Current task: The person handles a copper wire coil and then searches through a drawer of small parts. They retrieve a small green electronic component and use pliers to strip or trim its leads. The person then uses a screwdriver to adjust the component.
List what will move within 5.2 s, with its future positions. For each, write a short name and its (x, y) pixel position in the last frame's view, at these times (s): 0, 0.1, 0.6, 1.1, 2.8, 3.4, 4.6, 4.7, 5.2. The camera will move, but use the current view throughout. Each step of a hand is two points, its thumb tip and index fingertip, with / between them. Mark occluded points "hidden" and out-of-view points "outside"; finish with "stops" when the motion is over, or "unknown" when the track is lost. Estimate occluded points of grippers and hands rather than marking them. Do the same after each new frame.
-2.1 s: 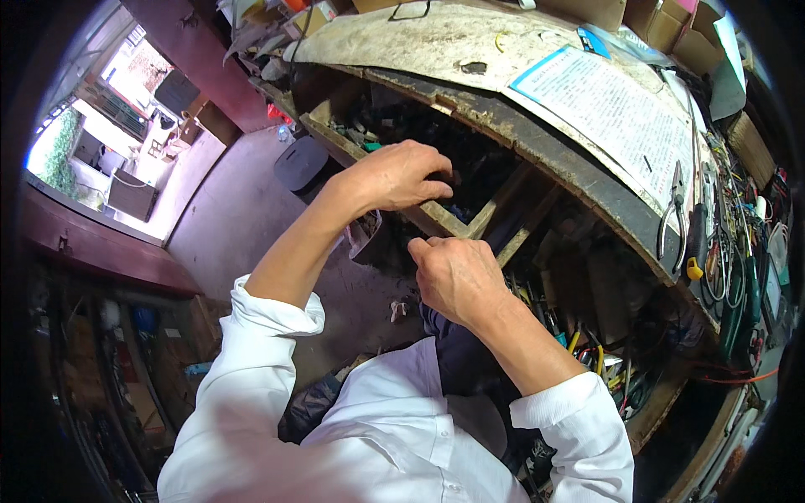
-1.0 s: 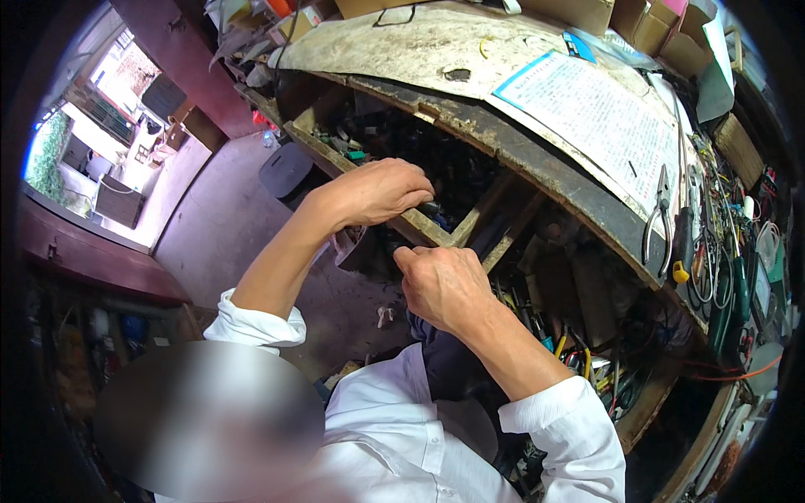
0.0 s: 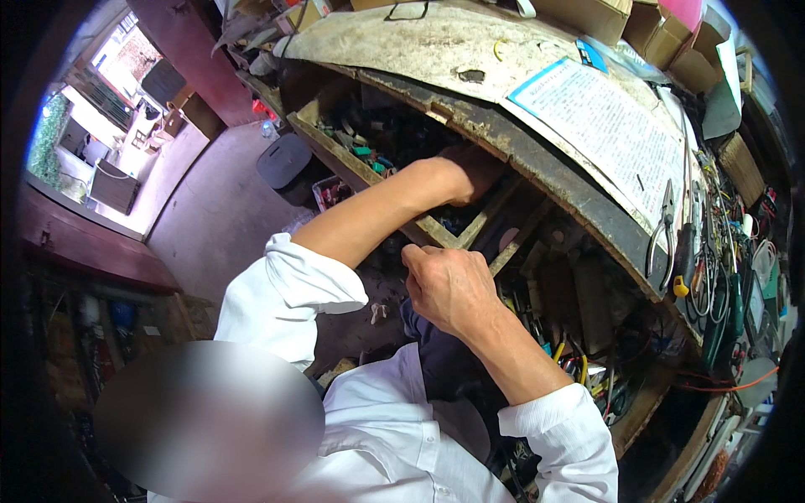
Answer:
small round silver metal part: hidden hidden hidden hidden hidden (422, 194) (413, 161) (415, 161) hidden
left hand: (480, 182)/(508, 164) (484, 184)/(510, 161) (487, 156)/(496, 140) (445, 190)/(433, 187) (464, 168)/(480, 152) (415, 188)/(414, 181) (413, 149)/(415, 140) (413, 145)/(414, 138) (408, 155)/(406, 147)

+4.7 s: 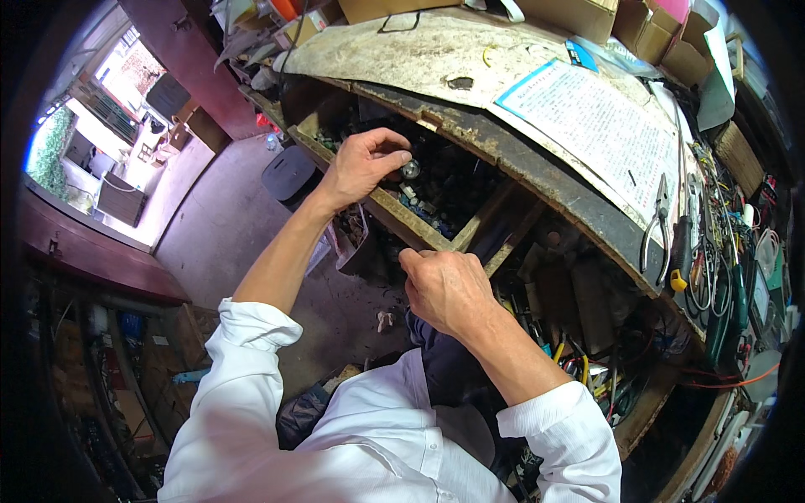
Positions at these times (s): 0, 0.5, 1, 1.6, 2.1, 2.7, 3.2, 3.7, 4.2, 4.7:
small beige component with wire leads: hidden hidden hidden (408, 167) (412, 159) (415, 158) (389, 129) (360, 118) (350, 123) hidden
left hand: (407, 154)/(408, 147) (404, 164)/(402, 156) (448, 160)/(460, 141) (406, 180)/(409, 141) (408, 176)/(418, 148) (409, 174)/(422, 144) (373, 119)/(390, 115) (345, 113)/(354, 108) (356, 123)/(353, 110) (379, 142)/(383, 137)

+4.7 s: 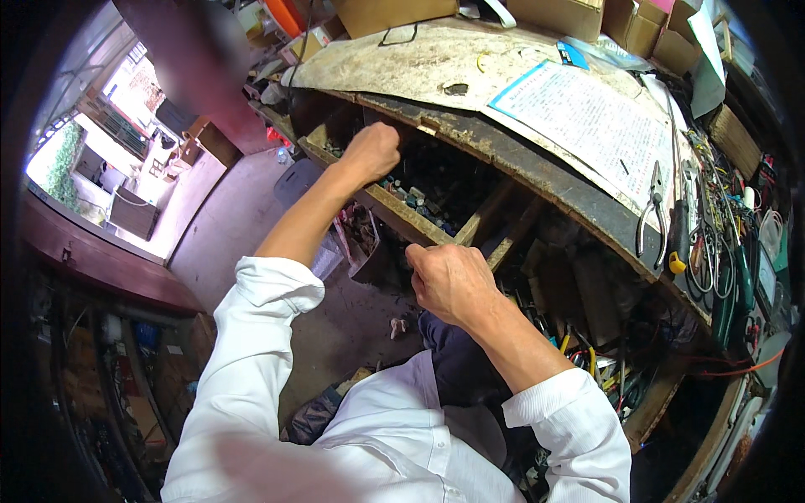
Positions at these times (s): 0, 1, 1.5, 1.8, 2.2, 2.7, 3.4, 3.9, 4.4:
left hand: (385, 149)/(388, 145) (502, 153)/(500, 131) (495, 167)/(495, 155) (444, 197)/(436, 183) (419, 181)/(425, 159) (401, 160)/(405, 141) (424, 175)/(413, 164) (389, 153)/(400, 143) (446, 173)/(441, 166)

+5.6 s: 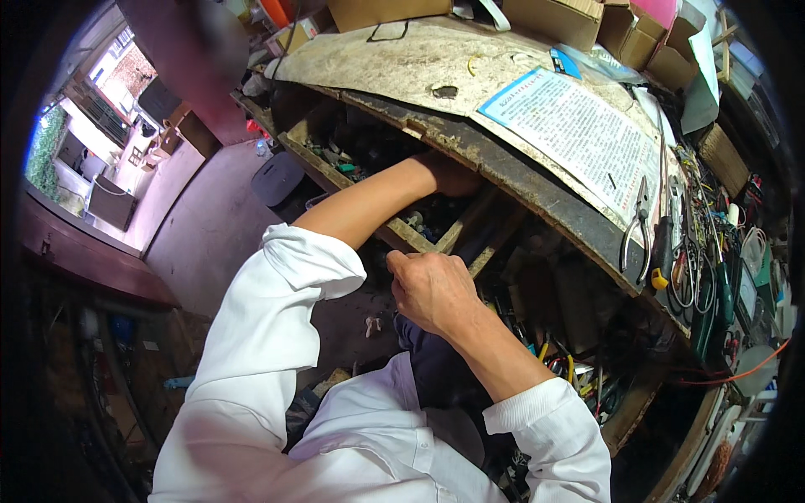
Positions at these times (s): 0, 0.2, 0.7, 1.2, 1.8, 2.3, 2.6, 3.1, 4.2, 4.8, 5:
left hand: (500, 175)/(504, 163) (495, 176)/(495, 166) (495, 179)/(495, 161) (442, 198)/(456, 171) (407, 178)/(409, 155) (402, 164)/(403, 150) (400, 158)/(398, 149) (399, 151)/(382, 140) (465, 146)/(475, 130) (454, 158)/(464, 146) (454, 161)/(464, 149)
right hand: (400, 281)/(406, 275) (401, 280)/(407, 273) (399, 280)/(407, 274) (400, 280)/(408, 274) (403, 282)/(408, 275) (411, 284)/(412, 277) (415, 287)/(411, 277) (415, 292)/(410, 283) (406, 287)/(407, 279) stops

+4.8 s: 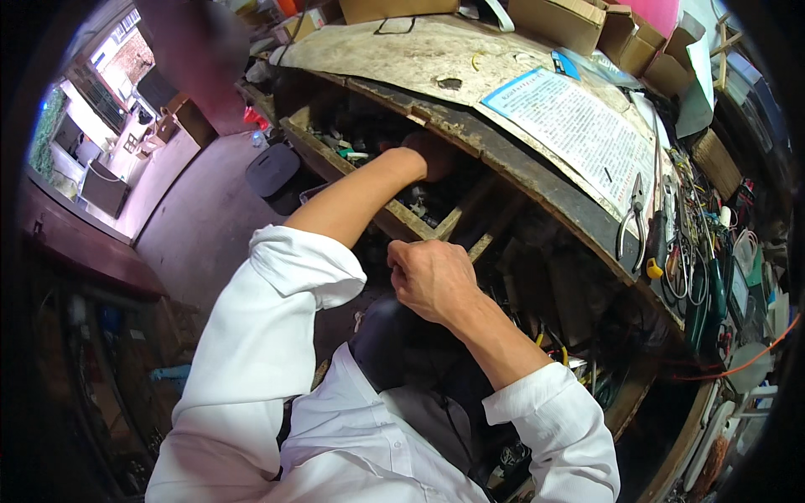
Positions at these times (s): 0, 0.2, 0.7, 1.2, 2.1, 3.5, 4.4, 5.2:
left hand: (451, 152)/(461, 141) (451, 154)/(461, 143) (395, 171)/(418, 165) (403, 178)/(413, 177) (387, 158)/(376, 137) (404, 163)/(402, 146) (392, 159)/(374, 155) (437, 156)/(449, 149)

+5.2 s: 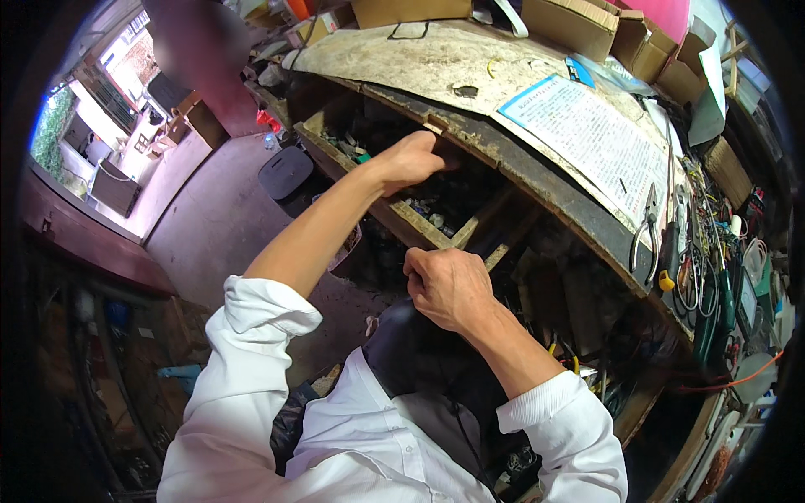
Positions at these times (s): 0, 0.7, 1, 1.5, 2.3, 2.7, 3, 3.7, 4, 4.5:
left hand: (454, 164)/(465, 157) (404, 170)/(404, 158) (431, 159)/(440, 152) (389, 182)/(395, 165) (392, 152)/(384, 142) (389, 171)/(380, 155) (402, 159)/(399, 151) (383, 183)/(373, 171) (406, 176)/(395, 167) (356, 154)/(341, 147)

